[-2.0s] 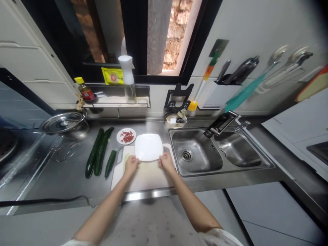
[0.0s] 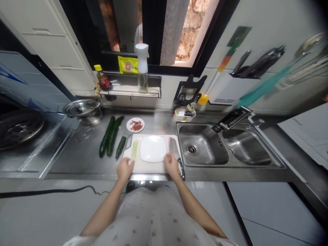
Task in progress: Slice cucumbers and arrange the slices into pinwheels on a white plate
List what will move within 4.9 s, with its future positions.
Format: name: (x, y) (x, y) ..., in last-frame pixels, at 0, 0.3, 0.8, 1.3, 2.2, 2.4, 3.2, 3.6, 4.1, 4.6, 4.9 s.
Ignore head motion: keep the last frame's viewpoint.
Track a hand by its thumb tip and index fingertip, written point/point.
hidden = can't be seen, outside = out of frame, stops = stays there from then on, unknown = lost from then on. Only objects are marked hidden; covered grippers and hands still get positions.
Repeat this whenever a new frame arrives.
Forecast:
thin cucumber slice: hidden hidden (141, 154) (146, 153) (148, 150) (148, 149) (152, 143) (152, 141) stops
left hand: (132, 161)/(130, 160) (132, 161)/(132, 161) (141, 154)/(138, 154) (147, 154)/(144, 152) (149, 150)/(147, 145) unknown
right hand: (166, 157)/(166, 155) (166, 159)/(166, 157) (157, 154)/(155, 152) (148, 152)/(147, 153) (151, 151)/(150, 152) (151, 150)/(150, 152) (155, 144)/(154, 146) (155, 142)/(154, 143) stops

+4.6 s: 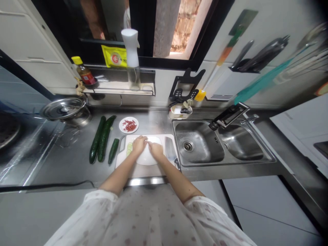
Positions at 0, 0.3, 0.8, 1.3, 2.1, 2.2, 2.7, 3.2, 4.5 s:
left hand: (146, 140)/(147, 139) (146, 140)/(147, 139) (146, 141)/(147, 139) (146, 141)/(147, 139) (146, 141)/(147, 138) (146, 140)/(147, 138) (144, 142)/(145, 140) (125, 158)/(124, 155) (136, 156)/(134, 154)
right hand: (150, 144)/(149, 144) (150, 144)/(149, 144) (150, 145)/(150, 145) (149, 145)/(148, 144) (150, 145)/(149, 143) (150, 145)/(149, 143) (150, 145)/(150, 145) (151, 150)/(149, 149) (145, 156)/(143, 152)

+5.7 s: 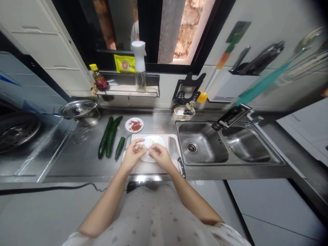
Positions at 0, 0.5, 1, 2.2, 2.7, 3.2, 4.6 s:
thin cucumber slice: (146, 149) (145, 148) (145, 147) (153, 141) stops
left hand: (147, 150)/(144, 140) (147, 149)/(144, 141) (146, 149)/(146, 141) (149, 141)/(150, 141) (149, 139)/(150, 141) stops
right hand: (149, 150)/(149, 151) (149, 150)/(150, 151) (150, 150)/(150, 151) (157, 139)/(155, 139) (156, 138)/(155, 139) (156, 138)/(155, 138) (156, 141)/(155, 142)

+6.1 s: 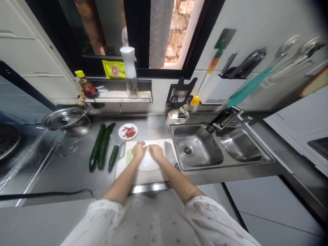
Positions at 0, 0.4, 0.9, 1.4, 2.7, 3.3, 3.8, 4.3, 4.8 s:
thin cucumber slice: hidden hidden hidden hidden (128, 165) (136, 160) (141, 159) stops
left hand: (146, 145)/(145, 144) (145, 150)/(146, 149) (142, 153)/(144, 149) (124, 167)/(124, 164) (127, 166)/(126, 165) (135, 159)/(133, 156) (140, 159)/(138, 154) (143, 155)/(144, 152) (144, 159)/(141, 151)
right hand: (151, 148)/(150, 148) (152, 149)/(151, 148) (150, 154)/(149, 153) (156, 169)/(153, 166) (155, 171)/(151, 169) (151, 160)/(149, 157) (144, 157)/(142, 159) (146, 157)/(143, 157) (146, 160)/(142, 160)

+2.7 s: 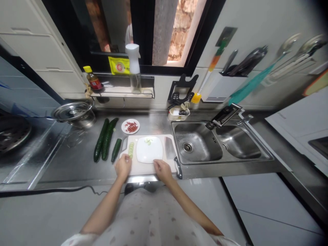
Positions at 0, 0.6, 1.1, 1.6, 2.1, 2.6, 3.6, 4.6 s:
thin cucumber slice: (130, 157) (139, 150) (143, 149) (144, 147) (145, 149) (145, 147) (155, 150) (157, 151)
left hand: (129, 158)/(129, 157) (137, 149)/(136, 148) (142, 148)/(140, 145) (145, 144)/(146, 143) (146, 148)/(143, 142) (146, 148)/(143, 140) (153, 152)/(155, 148) (155, 150)/(156, 149)
right hand: (155, 163)/(152, 161) (152, 151)/(150, 148) (146, 147)/(144, 149) (148, 146)/(145, 147) (147, 150)/(144, 150) (148, 149)/(147, 151) (158, 153)/(156, 154) (158, 154)/(157, 153)

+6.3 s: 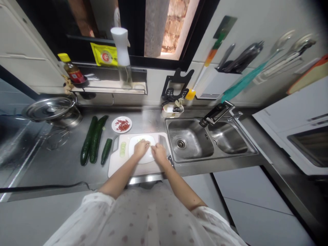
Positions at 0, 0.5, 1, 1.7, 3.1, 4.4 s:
thin cucumber slice: hidden hidden hidden hidden (121, 153) (133, 151)
left hand: (149, 144)/(150, 143) (149, 144)/(149, 143) (149, 144)/(149, 143) (145, 150)/(147, 149) (121, 155)/(121, 155) (133, 151)/(130, 146)
right hand: (153, 149)/(152, 148) (152, 149)/(151, 147) (153, 149)/(152, 148) (149, 152)/(148, 152) (148, 161)/(145, 162) (136, 150)/(135, 152)

